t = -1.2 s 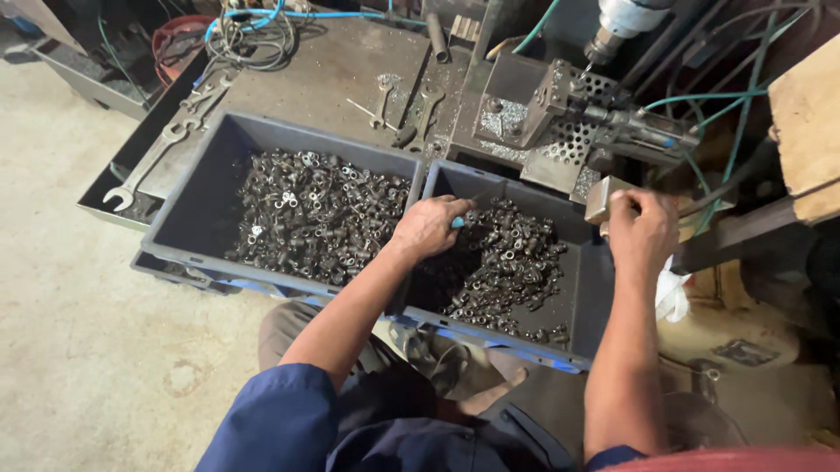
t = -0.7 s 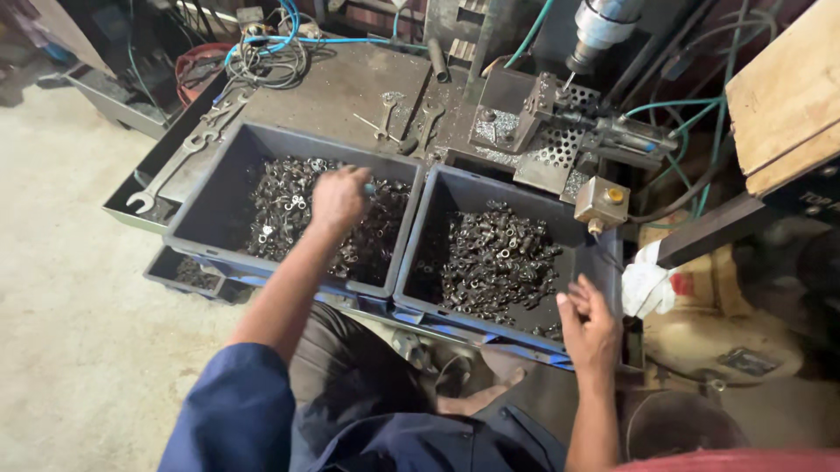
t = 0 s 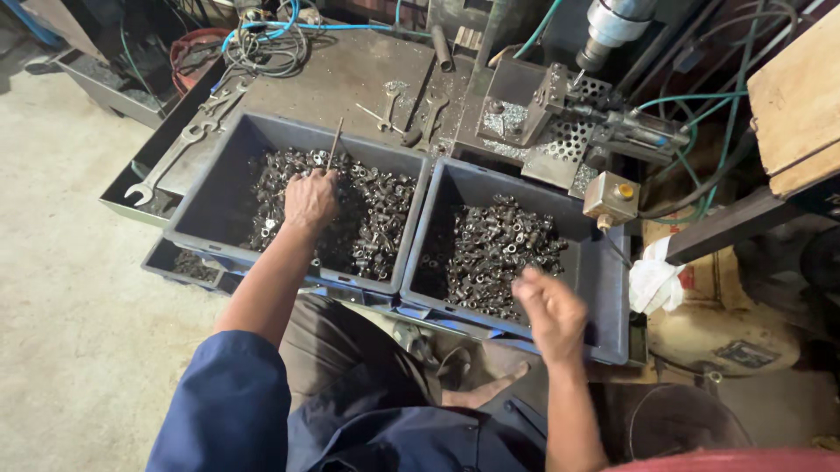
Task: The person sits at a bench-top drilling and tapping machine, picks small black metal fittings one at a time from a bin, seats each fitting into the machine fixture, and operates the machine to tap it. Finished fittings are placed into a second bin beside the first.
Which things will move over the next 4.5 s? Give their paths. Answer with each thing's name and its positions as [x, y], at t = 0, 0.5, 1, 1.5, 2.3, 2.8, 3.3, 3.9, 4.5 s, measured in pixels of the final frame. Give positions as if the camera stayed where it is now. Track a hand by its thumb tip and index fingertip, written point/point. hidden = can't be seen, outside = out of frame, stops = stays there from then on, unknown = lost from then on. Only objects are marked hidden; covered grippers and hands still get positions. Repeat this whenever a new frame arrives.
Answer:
thin metal tool with blue handle: [331, 157] [334, 161] [336, 159] [382, 177] [489, 229] [488, 230] [458, 233] [567, 108] [466, 199]
small black metal fitting: hidden hidden hidden hidden [555, 295] [611, 248] [598, 287] [598, 291] [588, 253]
left hand: [329, 186]/[331, 184] [329, 191]/[333, 189] [333, 190]/[334, 189] [402, 207]/[399, 198] [499, 263]/[497, 256] [490, 260]/[484, 230] [477, 238]/[477, 226] [544, 109]/[542, 107] [466, 204]/[468, 194]
right hand: [526, 288]/[531, 271] [580, 260]/[592, 235] [546, 269]/[512, 255] [507, 288]/[515, 264] [560, 309]/[563, 279] [610, 266]/[622, 247] [592, 297]/[603, 281] [601, 303]/[609, 297] [599, 267]/[600, 254]

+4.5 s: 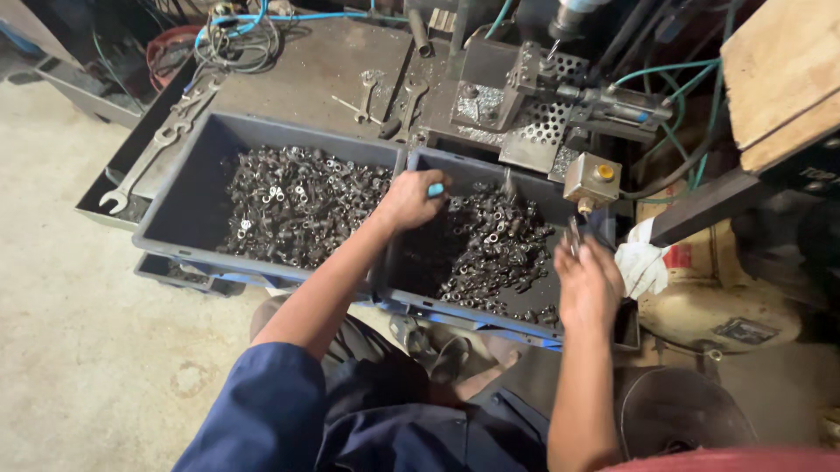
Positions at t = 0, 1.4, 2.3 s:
thin metal tool with blue handle: [446, 187] [449, 193] [441, 171]
left hand: [446, 193]/[448, 182] [442, 207]/[447, 186] [433, 189]/[437, 168]
right hand: [585, 250]/[586, 238] [594, 185]/[607, 166] [453, 235]/[453, 221]

